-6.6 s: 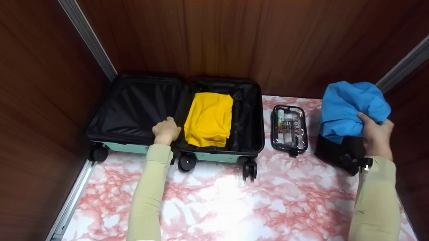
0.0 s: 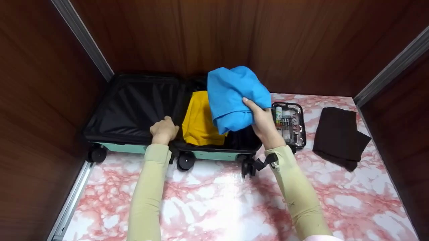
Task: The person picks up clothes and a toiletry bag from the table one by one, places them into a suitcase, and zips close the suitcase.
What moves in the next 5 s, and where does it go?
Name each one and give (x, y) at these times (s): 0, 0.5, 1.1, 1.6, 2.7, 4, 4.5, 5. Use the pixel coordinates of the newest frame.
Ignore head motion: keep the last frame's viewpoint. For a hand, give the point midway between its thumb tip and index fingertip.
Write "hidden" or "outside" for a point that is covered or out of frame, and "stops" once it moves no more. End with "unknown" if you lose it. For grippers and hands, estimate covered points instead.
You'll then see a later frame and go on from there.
blue folded garment: (236, 98) (223, 101) (214, 105) (206, 105) (203, 118) stops
right hand: (250, 93) (238, 95) (228, 99) (219, 100) (220, 115) (235, 107) (240, 105) (251, 101)

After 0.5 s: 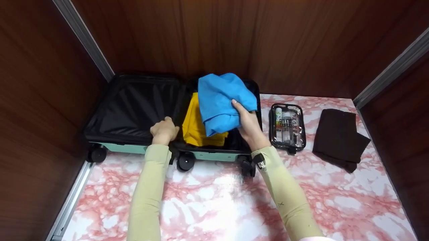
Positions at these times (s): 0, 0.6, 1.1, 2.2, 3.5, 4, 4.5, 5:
blue folded garment: (223, 102) (215, 106) (206, 106) (204, 119) stops
right hand: (238, 96) (228, 100) (220, 101) (220, 116) (236, 108) (241, 106) (251, 102) (262, 101)

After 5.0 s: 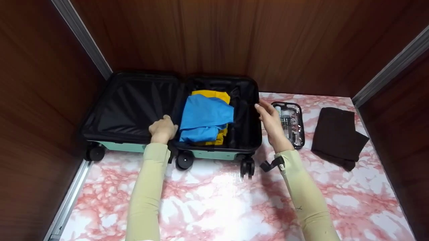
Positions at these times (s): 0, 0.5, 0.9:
right hand: (261, 100) (272, 100) (283, 99)

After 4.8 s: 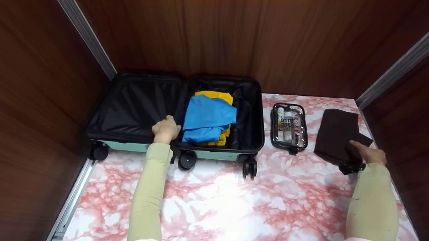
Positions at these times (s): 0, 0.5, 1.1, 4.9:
right hand: (368, 146) (364, 151) (360, 153) unknown

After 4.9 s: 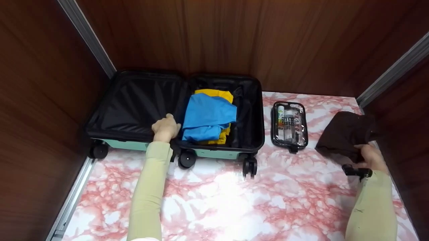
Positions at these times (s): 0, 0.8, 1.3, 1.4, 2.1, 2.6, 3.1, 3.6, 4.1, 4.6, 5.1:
dark brown folded garment: hidden (346, 132) (346, 130) (346, 130) (344, 127) (340, 123) (337, 121) (333, 117) (327, 115) (325, 113) (321, 111)

